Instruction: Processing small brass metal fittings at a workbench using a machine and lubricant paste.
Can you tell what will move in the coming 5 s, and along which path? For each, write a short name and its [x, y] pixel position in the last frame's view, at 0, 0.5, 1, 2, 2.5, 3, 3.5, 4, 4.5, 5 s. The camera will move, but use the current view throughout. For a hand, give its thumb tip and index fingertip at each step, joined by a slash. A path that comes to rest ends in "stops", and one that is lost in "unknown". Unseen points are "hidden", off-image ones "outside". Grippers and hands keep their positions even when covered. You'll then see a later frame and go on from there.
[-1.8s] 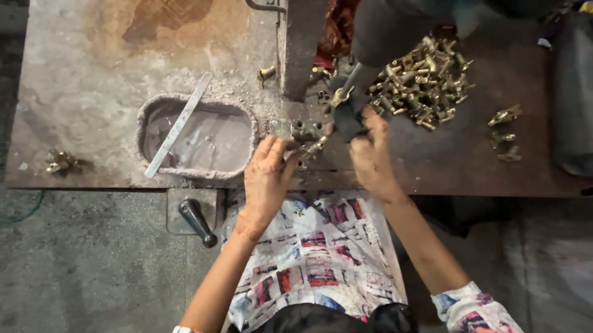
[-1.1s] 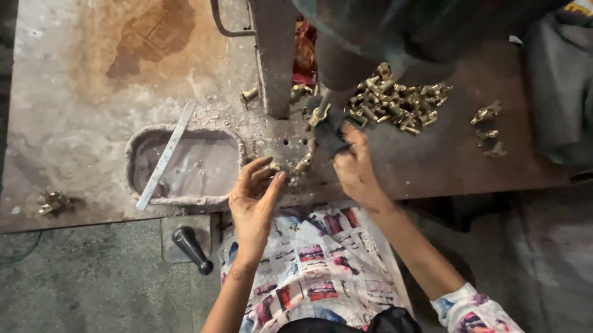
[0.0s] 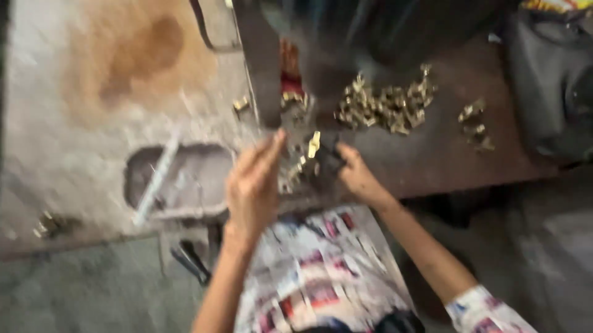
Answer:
black rubber grip pad: [329, 154] [473, 117] [299, 149] [318, 130] [312, 128] [319, 128] [289, 111] stops
brass valve fitting: [296, 172] [296, 172] [296, 162] [307, 110] [285, 122] [306, 111] stops
brass valve fitting: [51, 224] [51, 224] [51, 224] [51, 224] [23, 216] outside [264, 189] [299, 191] [296, 177] [293, 165]
left hand: [273, 154]/[284, 126] [279, 159]/[280, 137] [281, 172]/[281, 154] [190, 182]/[181, 170] [40, 222]/outside outside [272, 202]/[270, 178] [304, 197]/[303, 184] [282, 176]/[282, 152] [226, 155]/[216, 154]
right hand: [329, 157]/[319, 139] [445, 144]/[451, 126] [321, 163]/[308, 150] [326, 150]/[330, 126] [307, 137]/[299, 118] [327, 152]/[332, 122] [284, 122]/[285, 102] [293, 125]/[295, 120] [292, 123]/[296, 120] [286, 121]/[283, 110]

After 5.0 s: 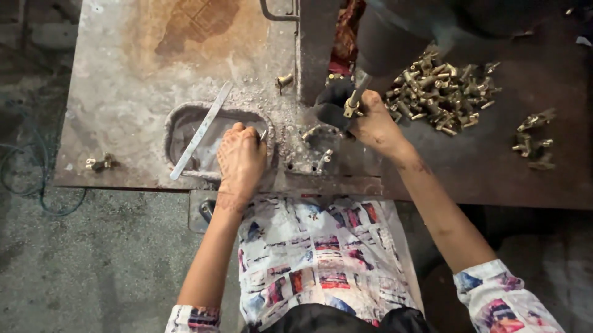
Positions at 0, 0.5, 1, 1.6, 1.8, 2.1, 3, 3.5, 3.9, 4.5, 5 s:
black rubber grip pad: [334, 104] [353, 123] [367, 125] [361, 123] [362, 127] [360, 128] [357, 128] [358, 146] [485, 150] [337, 150] [339, 148]
brass valve fitting: [352, 107] [351, 107] [359, 104] [351, 106] [352, 109] [349, 109] [349, 108] [344, 134] [478, 122] hidden hidden
brass valve fitting: [325, 160] [325, 160] [325, 160] [325, 160] [325, 160] [325, 160] [325, 160] [325, 160] [325, 160] [325, 160] [327, 142]
small brass plug pin: [263, 135] [259, 139] [246, 148] [256, 147] [276, 156] [315, 172] hidden hidden hidden hidden hidden
left hand: [264, 141]/[254, 139] [260, 145]/[251, 142] [246, 155]/[249, 147] [249, 151]/[251, 143] [271, 169]/[272, 161] [309, 185]/[306, 176] [315, 149]/[309, 128] [328, 140]/[340, 121] [319, 141]/[320, 122] [303, 158]/[304, 145] [323, 158]/[319, 137]
right hand: [327, 116]/[325, 105] [351, 134]/[346, 101] [372, 139]/[373, 114] [362, 144]/[359, 118] [363, 140]/[350, 114] [363, 144]/[349, 112] [363, 144]/[353, 125] [354, 152]/[343, 132] [475, 159]/[494, 141] [356, 172]/[342, 159] [352, 161]/[344, 138]

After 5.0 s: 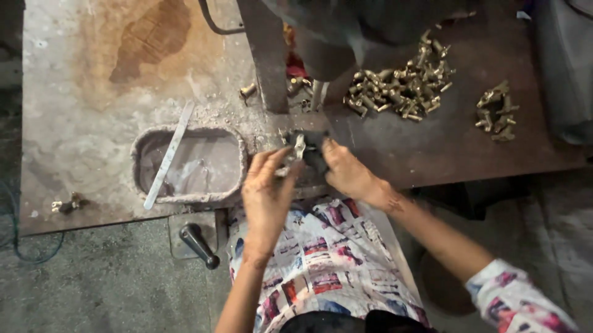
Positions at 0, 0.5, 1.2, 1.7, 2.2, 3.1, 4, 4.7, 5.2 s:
black rubber grip pad: [313, 151] [326, 130] [329, 124] [337, 115] [333, 113] [327, 127] [330, 127] stops
brass valve fitting: [300, 146] [317, 108] [315, 108] [317, 108] [312, 107] [314, 111] [316, 113] stops
brass valve fitting: [68, 204] [68, 204] [61, 208] [256, 198] [272, 185] [300, 162] stops
small brass plug pin: hidden hidden hidden hidden hidden hidden [237, 160] [294, 178] hidden
left hand: [295, 164]/[288, 145] [263, 154]/[257, 131] [55, 216]/[50, 203] [251, 207]/[253, 186] [304, 182]/[318, 159] [360, 187]/[362, 170] [230, 163]/[230, 156] [292, 191]/[287, 183] [295, 176]/[297, 146]
right hand: [328, 162]/[316, 141] [330, 141]/[317, 128] [329, 137]/[319, 116] [349, 125]/[331, 96] [348, 121]/[331, 98] [339, 147]/[341, 116] [331, 143]/[322, 114] [335, 142]/[326, 116] [337, 141]/[323, 113]

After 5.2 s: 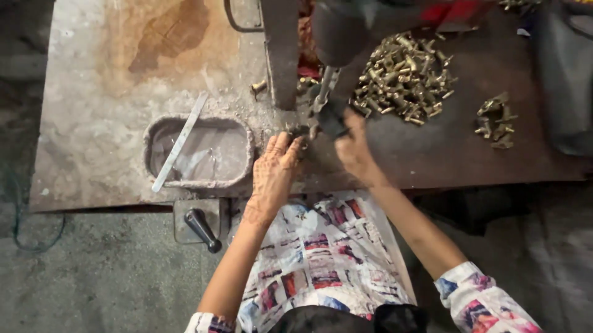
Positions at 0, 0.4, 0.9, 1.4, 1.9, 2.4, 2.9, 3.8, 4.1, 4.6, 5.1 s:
black rubber grip pad: [333, 120] [328, 117] [329, 124] [335, 148] [306, 142] [326, 126] [323, 128] [331, 123] [336, 124] [320, 121] [313, 125]
tarnished brass fitting: [296, 132] [291, 140] [283, 152] [285, 144] [287, 137] [290, 138] stops
brass valve fitting: [320, 103] [316, 100] [317, 105] [322, 137] [352, 141] hidden hidden hidden hidden hidden [357, 140]
brass valve fitting: [299, 152] [299, 152] [299, 152] [299, 152] [306, 131] [314, 107] [320, 103] [316, 106] [322, 106] [312, 102] [301, 104]
brass valve fitting: hidden hidden hidden hidden hidden hidden hidden [88, 165] [107, 165] [118, 164] [118, 164]
left hand: [294, 167]/[297, 137] [291, 141]/[299, 122] [287, 156]/[278, 136] [286, 137]/[296, 113] [279, 148]/[278, 135] [316, 113]/[310, 92] [326, 170]/[328, 159] [99, 165]/[89, 159] [107, 171]/[87, 170] [345, 174]/[353, 157] [349, 178]/[351, 167]
right hand: [335, 132]/[324, 105] [332, 135]/[328, 111] [333, 133]/[320, 114] [344, 156]/[341, 133] [326, 158]/[310, 155] [333, 142]/[331, 116] [333, 145]/[336, 125] [334, 141]/[333, 129] [342, 144]/[341, 125] [330, 125]/[334, 112] [327, 140]/[331, 116]

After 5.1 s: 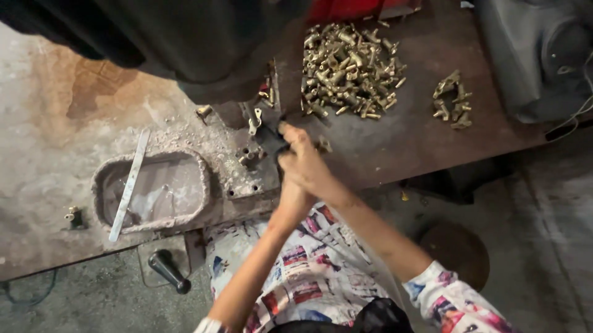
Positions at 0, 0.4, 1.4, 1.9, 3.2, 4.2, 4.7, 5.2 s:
black rubber grip pad: [271, 139] [283, 118] [288, 134] [283, 133] [285, 129] [292, 129] [292, 132] [296, 153]
tarnished brass fitting: [250, 158] [250, 158] [250, 158] [250, 158] [252, 151] [234, 141] [232, 111] [256, 149]
brass valve fitting: [321, 145] [298, 187] [261, 167] stops
brass valve fitting: [256, 120] [262, 120] [270, 118] [257, 123] [264, 118] [268, 118] [270, 118] [273, 142]
left hand: [320, 185]/[320, 174] [299, 202]/[300, 184] [309, 192]/[309, 188] [192, 184]/[194, 178] [243, 162]/[241, 149] [217, 154]/[183, 137] [230, 134]/[208, 107] [250, 161]/[252, 138]
right hand: [289, 151]/[289, 127] [293, 132]/[274, 116] [301, 148]/[297, 120] [285, 150]/[267, 126] [293, 147]/[281, 125] [299, 144]/[284, 126] [291, 143]/[277, 126] [300, 164]/[288, 146]

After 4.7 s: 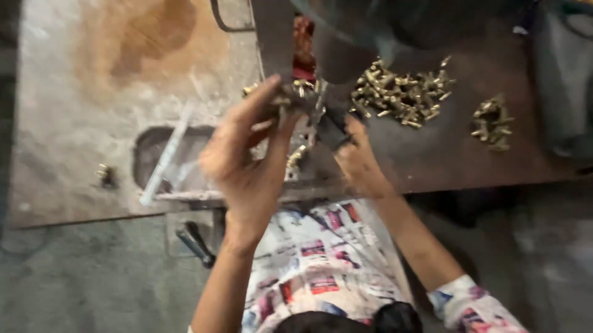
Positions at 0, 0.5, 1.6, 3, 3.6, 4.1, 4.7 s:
black rubber grip pad: [332, 130] [329, 151] [328, 142] [327, 117] [323, 114] [321, 124] [331, 113]
tarnished brass fitting: [291, 100] [293, 142] [288, 146] stops
brass valve fitting: [296, 157] [296, 157] [311, 135] [308, 114] [304, 113] [302, 123] [313, 111]
brass valve fitting: [318, 113] [313, 136] hidden hidden hidden hidden hidden
brass valve fitting: [106, 175] [106, 175] [29, 196] [348, 196] [321, 172] [314, 180] [307, 171]
left hand: [293, 122]/[283, 92] [291, 152]/[296, 130] [35, 203]/[29, 195] [340, 195]/[344, 184] [311, 172]/[316, 164] [300, 180]/[312, 159] [298, 178]/[303, 157]
right hand: [329, 140]/[318, 122] [331, 163]/[322, 143] [332, 165]/[331, 135] [337, 130]/[323, 109] [339, 129]/[322, 105] [330, 129]/[312, 108] [334, 127]/[310, 104]

